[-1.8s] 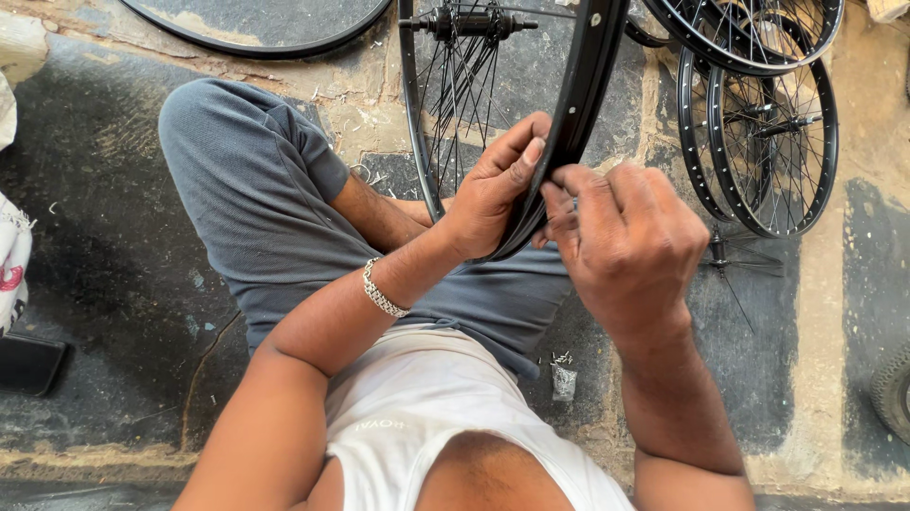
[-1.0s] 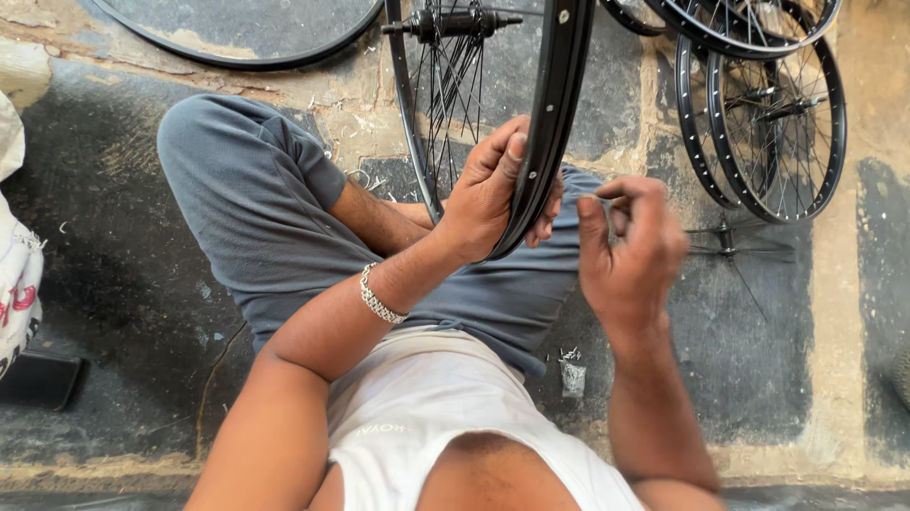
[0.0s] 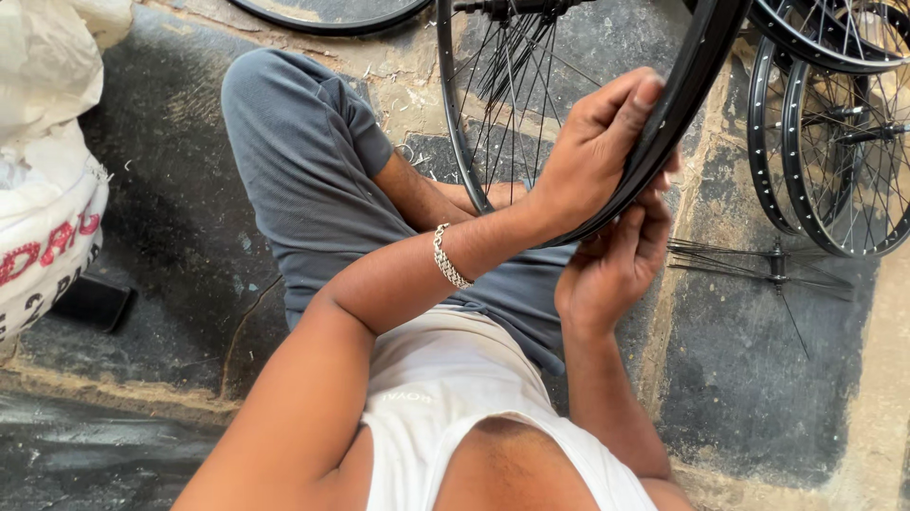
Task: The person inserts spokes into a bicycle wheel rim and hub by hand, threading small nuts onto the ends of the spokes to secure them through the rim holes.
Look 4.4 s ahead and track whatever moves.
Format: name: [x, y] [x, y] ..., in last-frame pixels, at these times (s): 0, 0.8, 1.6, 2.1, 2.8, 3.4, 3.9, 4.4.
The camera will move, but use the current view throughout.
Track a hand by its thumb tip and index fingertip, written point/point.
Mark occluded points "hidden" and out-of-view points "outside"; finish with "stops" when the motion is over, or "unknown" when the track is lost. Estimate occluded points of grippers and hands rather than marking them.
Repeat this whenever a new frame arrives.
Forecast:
partly laced black bicycle wheel: [555, 43] [553, 51] [565, 65] [594, 60] [599, 51] [569, 39] [540, 43] [539, 38]
small silver spoke nut: hidden hidden [638, 237] [626, 212] [626, 211] hidden hidden hidden
left hand: [646, 92]/[671, 119] [579, 172]/[568, 163] [588, 166]/[599, 185] [595, 174]/[615, 180] [597, 177]/[620, 169] [601, 174]/[617, 183] [609, 173]/[628, 176] [606, 177]/[625, 186]
right hand: [638, 214]/[637, 198] [622, 203]/[615, 193] [639, 245]/[643, 228] [619, 215]/[640, 212] [623, 216]/[640, 211] [618, 211]/[635, 205] [611, 207]/[628, 203] [609, 214]/[632, 201]

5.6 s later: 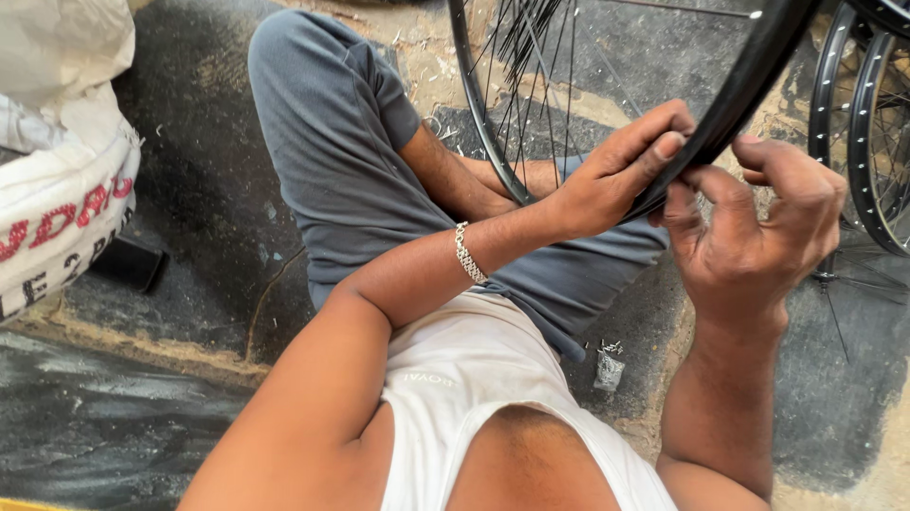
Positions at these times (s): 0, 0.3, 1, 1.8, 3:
partly laced black bicycle wheel: [597, 21] [601, 32] [605, 47] [624, 9] [632, 19]
left hand: [670, 148]/[684, 159] [693, 127]/[698, 160] [691, 143]/[704, 167] [722, 130]/[755, 143] [499, 65]/[503, 55]
right hand: [666, 177]/[704, 178] [674, 180]/[710, 175] [721, 195]/[768, 162] [785, 35]/[759, 88] [856, 104]/[809, 143]

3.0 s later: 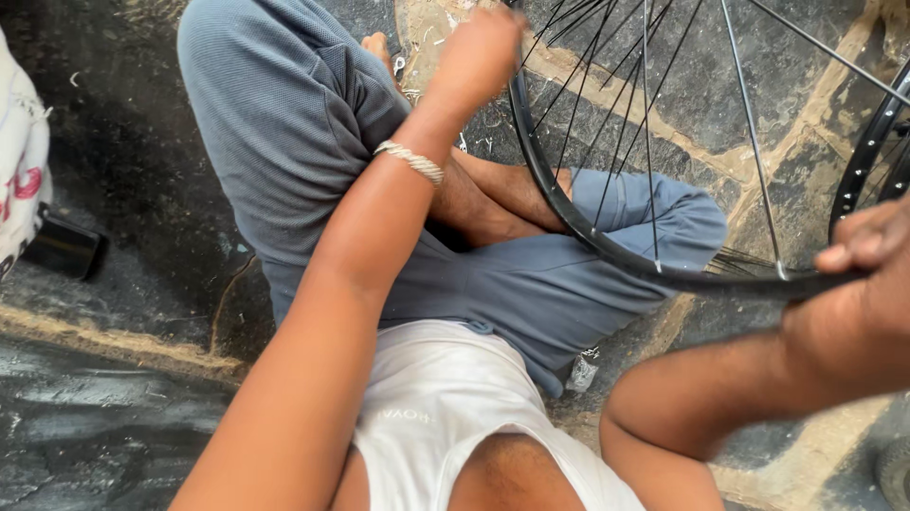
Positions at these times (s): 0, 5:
partly laced black bicycle wheel: [690, 35] [799, 41]
left hand: [509, 39]/[515, 27] [696, 62]/[709, 19]
right hand: outside/[856, 260] outside

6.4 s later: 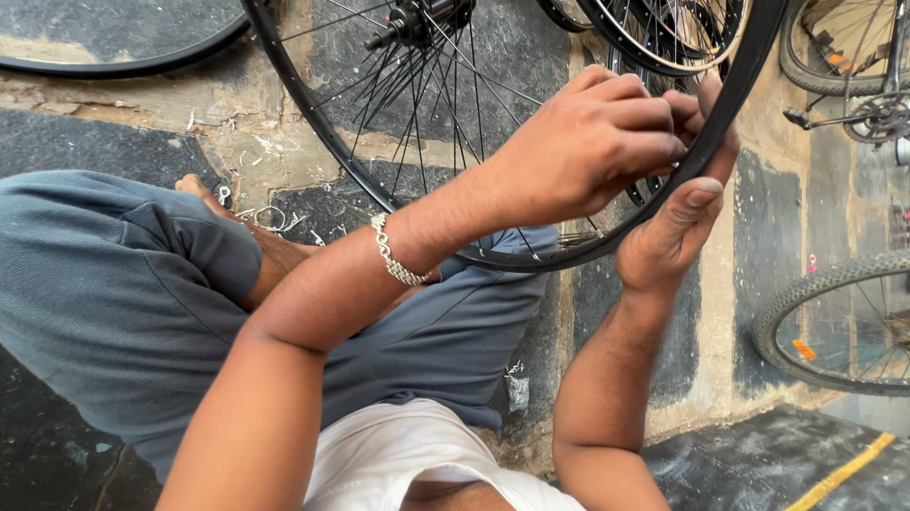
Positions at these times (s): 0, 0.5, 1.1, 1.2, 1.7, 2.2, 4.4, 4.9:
partly laced black bicycle wheel: [469, 35] [470, 20] [473, 7] [474, 4] outside outside [478, 27] [522, 47]
left hand: [653, 174]/[685, 151] [719, 5]/outside [728, 12]/outside [733, 13]/outside outside [745, 13]/outside unknown
right hand: [714, 202]/[706, 99] [716, 185]/[703, 98] [724, 181]/[703, 92] [727, 180]/[707, 90] [725, 170]/[705, 86] [794, 21]/outside [703, 103]/[727, 79] [635, 182]/[644, 87]

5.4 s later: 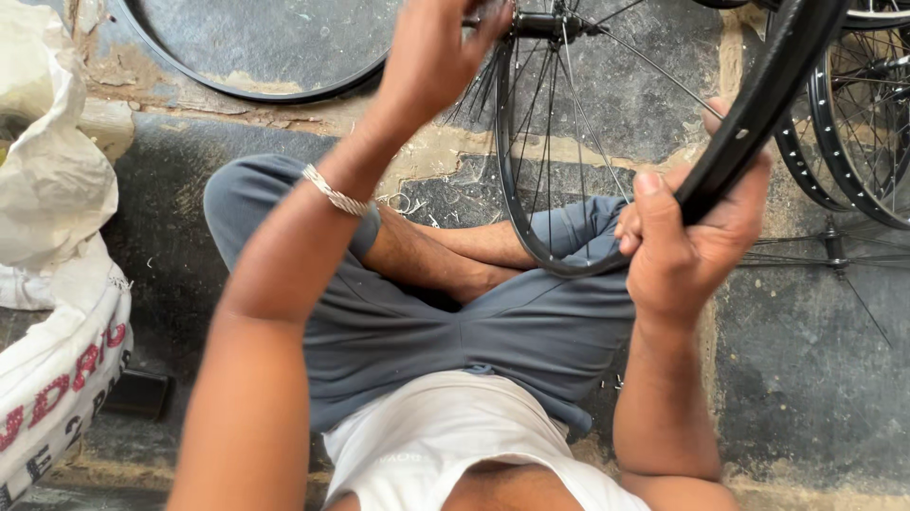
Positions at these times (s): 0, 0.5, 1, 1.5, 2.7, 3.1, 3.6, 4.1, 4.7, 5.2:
partly laced black bicycle wheel: [604, 50] [591, 16] [596, 15] [605, 28] [588, 15] [577, 23] [570, 25] [567, 15] [593, 25] [619, 43]
right hand: [649, 177]/[704, 124] [671, 173]/[739, 112] [687, 181]/[758, 125] [701, 183]/[771, 126] [684, 185]/[757, 134] [678, 191]/[753, 127] [669, 185]/[745, 125] [672, 188]/[745, 130] [668, 172]/[778, 125] [617, 188]/[646, 177]

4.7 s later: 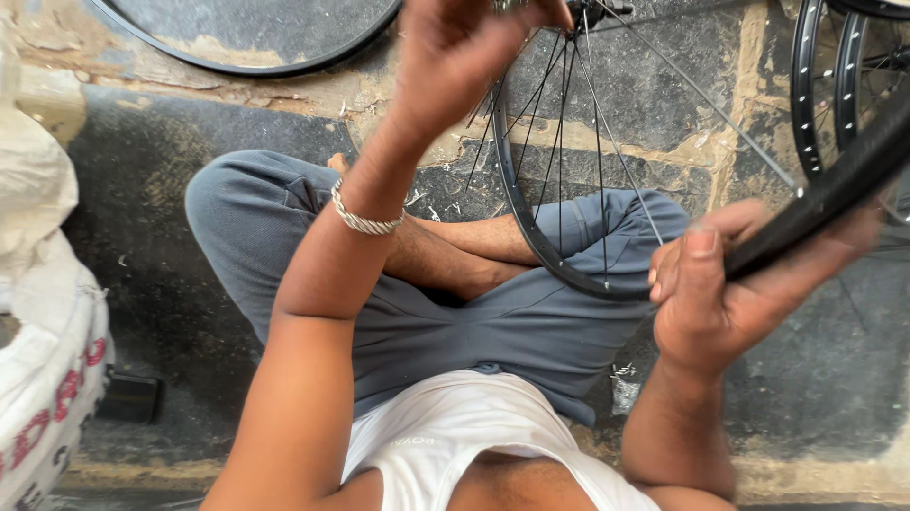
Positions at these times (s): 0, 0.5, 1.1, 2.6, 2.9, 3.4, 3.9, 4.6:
partly laced black bicycle wheel: [626, 50] [656, 74] [705, 91] [699, 69] [698, 65] [707, 68] [747, 84] [723, 84]
left hand: [526, 24]/[525, 29] [604, 182]/[623, 162] [523, 129]/[534, 118] [515, 77]/[522, 65] [516, 79]/[522, 70] [556, 97]/[567, 84] [562, 92]/[581, 69] outside
right hand: [705, 225]/[841, 185] [647, 241]/[681, 230] [628, 258]/[663, 247] [622, 260]/[660, 242] [620, 254]/[659, 239] [637, 257]/[672, 246] [677, 293]/[726, 227] [693, 228]/[725, 201]

